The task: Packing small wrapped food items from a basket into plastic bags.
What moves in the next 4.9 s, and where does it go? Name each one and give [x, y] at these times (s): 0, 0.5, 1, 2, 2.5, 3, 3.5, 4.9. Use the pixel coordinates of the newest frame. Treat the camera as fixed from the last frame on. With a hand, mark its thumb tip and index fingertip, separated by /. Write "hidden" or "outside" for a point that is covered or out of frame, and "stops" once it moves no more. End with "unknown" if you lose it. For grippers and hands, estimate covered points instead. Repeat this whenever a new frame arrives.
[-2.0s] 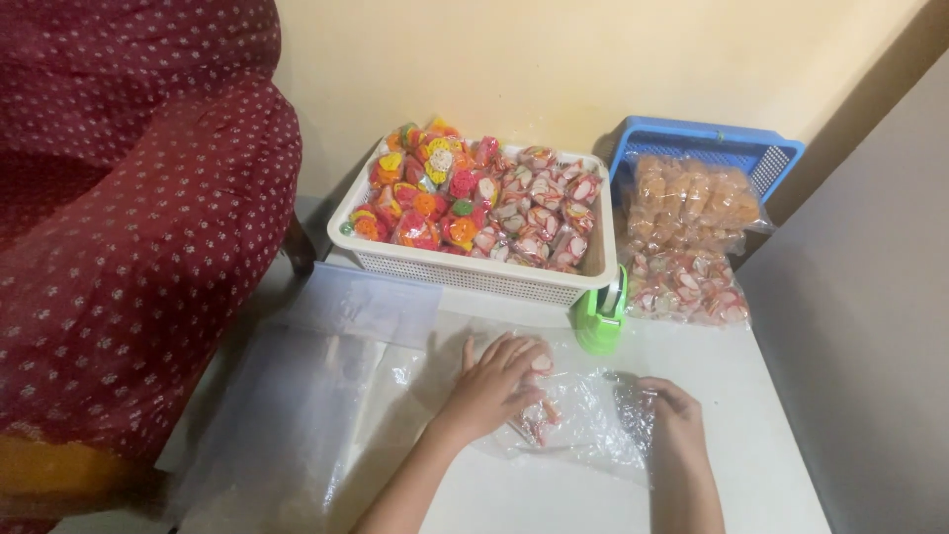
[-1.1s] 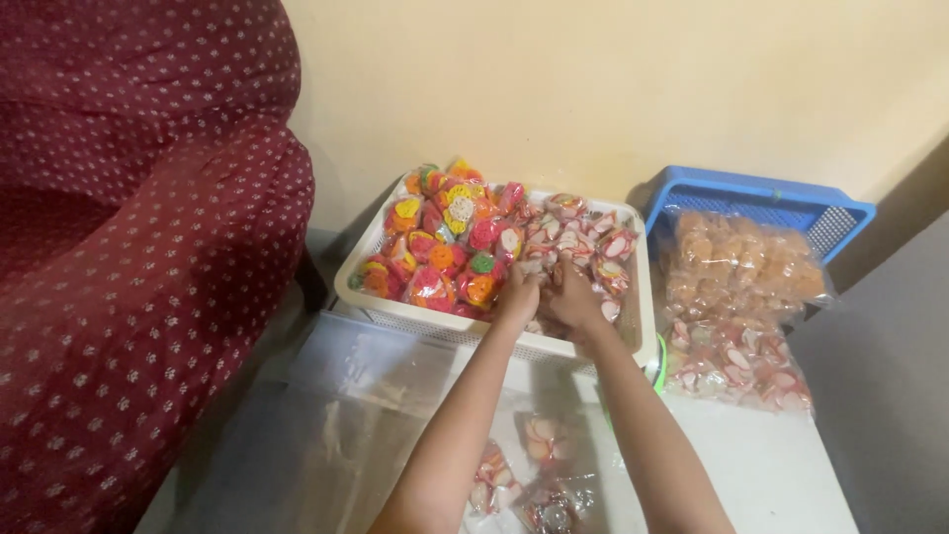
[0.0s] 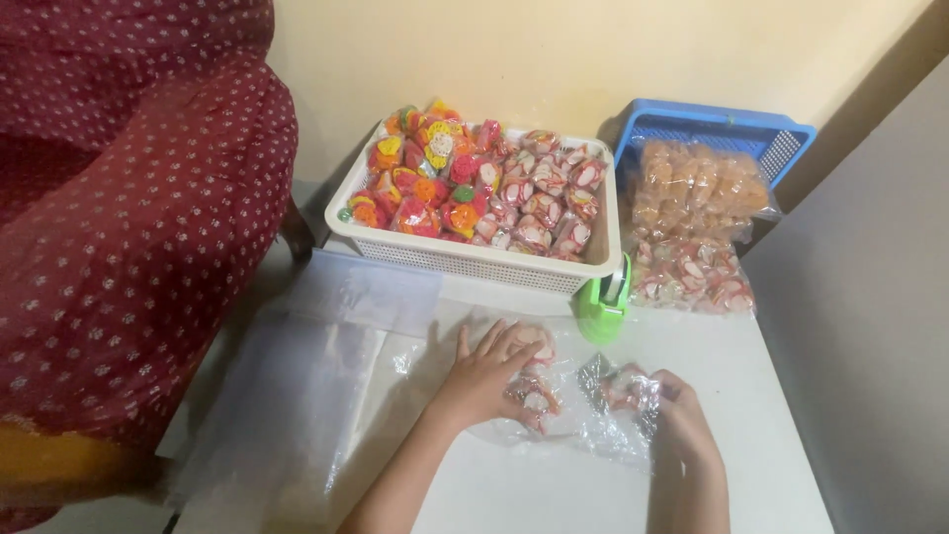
clear plastic bag: [549, 393] [542, 401] [533, 385] [533, 385] [556, 401] [546, 397] [521, 400] [543, 421]
red-and-white snack packet: [531, 344] [514, 336] stops
red-and-white snack packet: [476, 384] [476, 384] [476, 384] [476, 384] [473, 375] [470, 367] [467, 358] [508, 390]
red-and-white snack packet: [534, 405] [502, 461] stops
red-and-white snack packet: [629, 390] [547, 389] [546, 369] stops
red-and-white snack packet: hidden hidden hidden [545, 221] [664, 279] [605, 399] [535, 423] hidden
left hand: [538, 426]/[543, 344] [535, 383]/[539, 348] [532, 284]/[549, 285] [541, 231]/[555, 212] [532, 327]/[542, 308] [511, 379]/[517, 353] [510, 387]/[522, 364] [479, 383]/[470, 356]
right hand: [638, 392]/[654, 400] [582, 388]/[569, 370] [662, 310]/[656, 303] [538, 236]/[541, 223] [668, 272]/[682, 266] [616, 407]/[611, 392] [555, 399]/[542, 401] [516, 447]/[512, 416]

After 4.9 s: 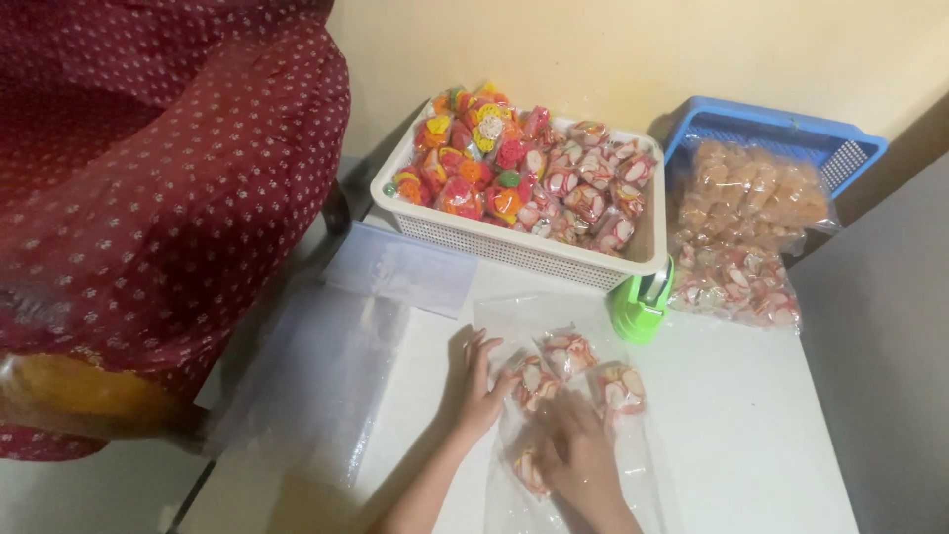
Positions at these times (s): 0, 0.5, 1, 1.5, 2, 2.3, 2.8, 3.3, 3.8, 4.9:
clear plastic bag: [566, 415] [555, 402] [553, 391] [559, 393] [558, 390] stops
red-and-white snack packet: [568, 353] [568, 353] [568, 353] [568, 353] [568, 353] [568, 353] [556, 318] [538, 300] [515, 307] [513, 303]
red-and-white snack packet: [532, 381] [507, 354] [505, 339] [502, 322] [502, 310] [497, 300] [499, 300] [499, 300] hidden hidden
left hand: [507, 371]/[500, 343] [477, 334]/[467, 311] [483, 331]/[479, 310] [504, 326]/[478, 303] [517, 310]/[498, 282] [510, 311]/[510, 301] [500, 310]/[513, 304] [490, 304]/[513, 300] [514, 302]/[530, 301] [514, 304]/[530, 307]
right hand: [540, 438]/[538, 407] [487, 378]/[515, 344] [513, 358]/[512, 325] [500, 333]/[524, 325] [488, 325]/[490, 314] [488, 336]/[499, 306] [521, 351]/[527, 315] [517, 325]/[544, 308] [504, 325]/[511, 309] [543, 361]/[545, 327]

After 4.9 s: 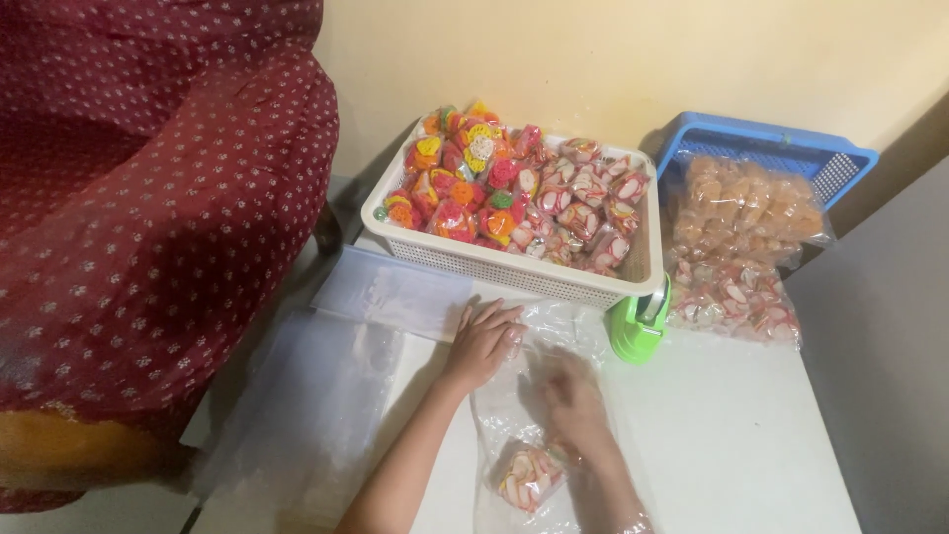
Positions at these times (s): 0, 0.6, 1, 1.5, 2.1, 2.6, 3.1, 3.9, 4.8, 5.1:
red-and-white snack packet: hidden [553, 362] [544, 354] [545, 352] [537, 337] [532, 336] [530, 339] hidden hidden hidden
red-and-white snack packet: [571, 440] [571, 440] [571, 440] [571, 440] [571, 440] [571, 440] [556, 395] [556, 343] [569, 344] [560, 346]
left hand: [512, 328]/[527, 330] [509, 327]/[525, 328] [510, 327]/[525, 327] [513, 327]/[526, 327] [540, 331]/[546, 329] [537, 334]/[542, 332] [534, 330]/[545, 329] [535, 331]/[541, 329] [557, 334]/[563, 328] [555, 335]/[560, 329]
right hand: [543, 388]/[544, 351] [553, 375]/[546, 347] [542, 355]/[557, 334] [540, 344]/[562, 344] [516, 348]/[526, 324] [533, 382]/[549, 367] [532, 378]/[543, 389] [537, 344]/[565, 321] [525, 363]/[557, 312] [541, 387]/[554, 357]

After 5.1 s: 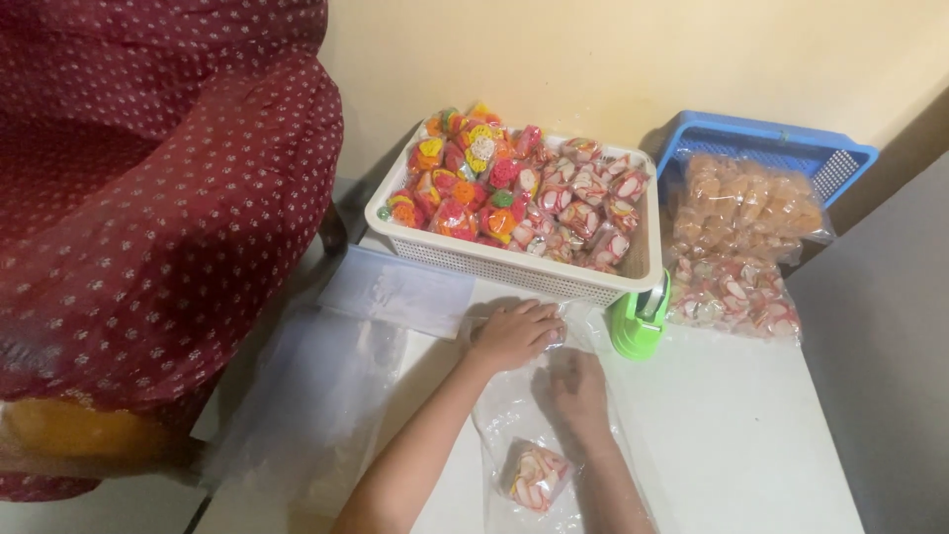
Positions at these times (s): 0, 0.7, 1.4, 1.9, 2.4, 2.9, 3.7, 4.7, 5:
clear plastic bag: [552, 415] [560, 430] [569, 451] [573, 437] [571, 435] [570, 430] stops
red-and-white snack packet: [537, 476] [549, 379] [573, 349] [570, 332] [575, 323] [572, 316] [561, 319] stops
left hand: [555, 332]/[561, 326] [549, 334]/[558, 328] [550, 334]/[559, 330] [549, 335]/[559, 328] [580, 340]/[588, 327] [580, 336]/[587, 330] [540, 340]/[550, 328] [537, 343]/[548, 329] [565, 324]/[570, 316]
right hand: [542, 382]/[555, 353] [530, 411]/[545, 368] [567, 351]/[579, 365] [559, 353]/[576, 343] [563, 352]/[576, 346] [558, 358]/[567, 349] [516, 388]/[515, 361] [495, 387]/[491, 365] [549, 359]/[558, 344]

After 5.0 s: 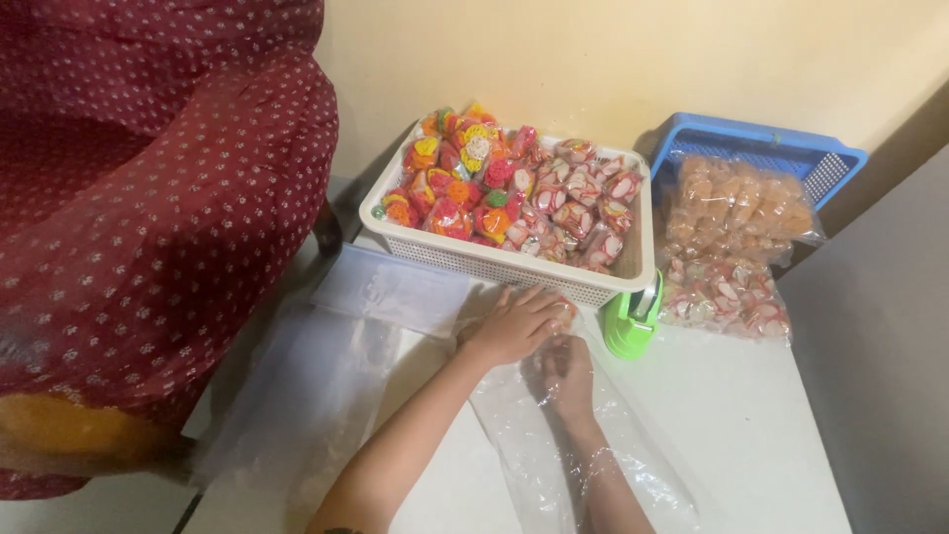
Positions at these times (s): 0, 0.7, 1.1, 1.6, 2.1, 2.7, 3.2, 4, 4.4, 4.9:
clear plastic bag: [564, 423] [569, 422] [559, 413] [547, 404] [540, 401] [533, 381] [533, 381] [553, 395] [542, 393] [541, 394]
red-and-white snack packet: [558, 313] [550, 304] [526, 304] [452, 316] [445, 319] [455, 319] stops
red-and-white snack packet: hidden hidden hidden hidden hidden hidden [610, 225] [700, 402] [614, 412] [579, 417]
left hand: [558, 322]/[563, 314] [566, 333]/[568, 320] [544, 333]/[541, 317] [485, 341]/[470, 320] [494, 335]/[483, 312] [577, 259]/[586, 248] [585, 257]/[589, 240] [603, 455]/[618, 376] [594, 461]/[618, 399] [601, 433]/[614, 387]
right hand: [542, 357]/[551, 342] [540, 352]/[553, 315] [559, 387]/[548, 376] [674, 414]/[648, 434] [704, 389]/[699, 390] [585, 267]/[596, 244] [603, 250]/[604, 239] [713, 385]/[717, 393] [622, 409]/[623, 392] [680, 382]/[671, 379]

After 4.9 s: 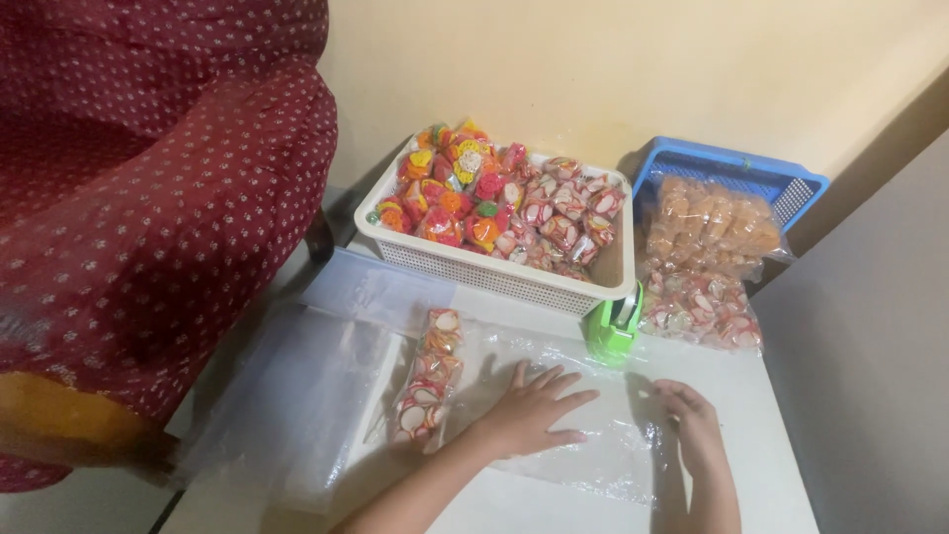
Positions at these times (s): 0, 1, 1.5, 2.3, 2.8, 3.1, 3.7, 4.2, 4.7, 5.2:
clear plastic bag: [526, 403] [522, 384] [522, 384] [533, 406] [535, 407] [528, 391] [528, 391] [528, 391] [528, 391] [531, 407]
red-and-white snack packet: [562, 425] [494, 434] [494, 434] [494, 434] [494, 434] [494, 434] [494, 434] [494, 434] [494, 434] hidden
red-and-white snack packet: hidden [606, 203] [606, 207] [643, 407] [558, 392] [518, 384] [518, 384] [518, 384] [518, 384] [510, 371]
red-and-white snack packet: hidden hidden hidden hidden hidden hidden hidden [579, 255] [624, 264] [669, 413]
left hand: [583, 437]/[597, 393] [568, 258]/[584, 242] [576, 254]/[592, 225] [586, 429]/[592, 377] [580, 397]/[587, 368] [564, 322]/[571, 309] [548, 268]/[546, 273] [547, 274]/[567, 267] [603, 315]/[615, 273] [579, 447]/[594, 383]
right hand: [660, 391]/[651, 388] [581, 258]/[587, 212] [594, 233]/[602, 217] [645, 394]/[676, 400] [644, 392]/[630, 383] [661, 332]/[656, 329] [549, 268]/[552, 269] [557, 280]/[567, 272] [620, 267]/[630, 247] [679, 395]/[669, 403]

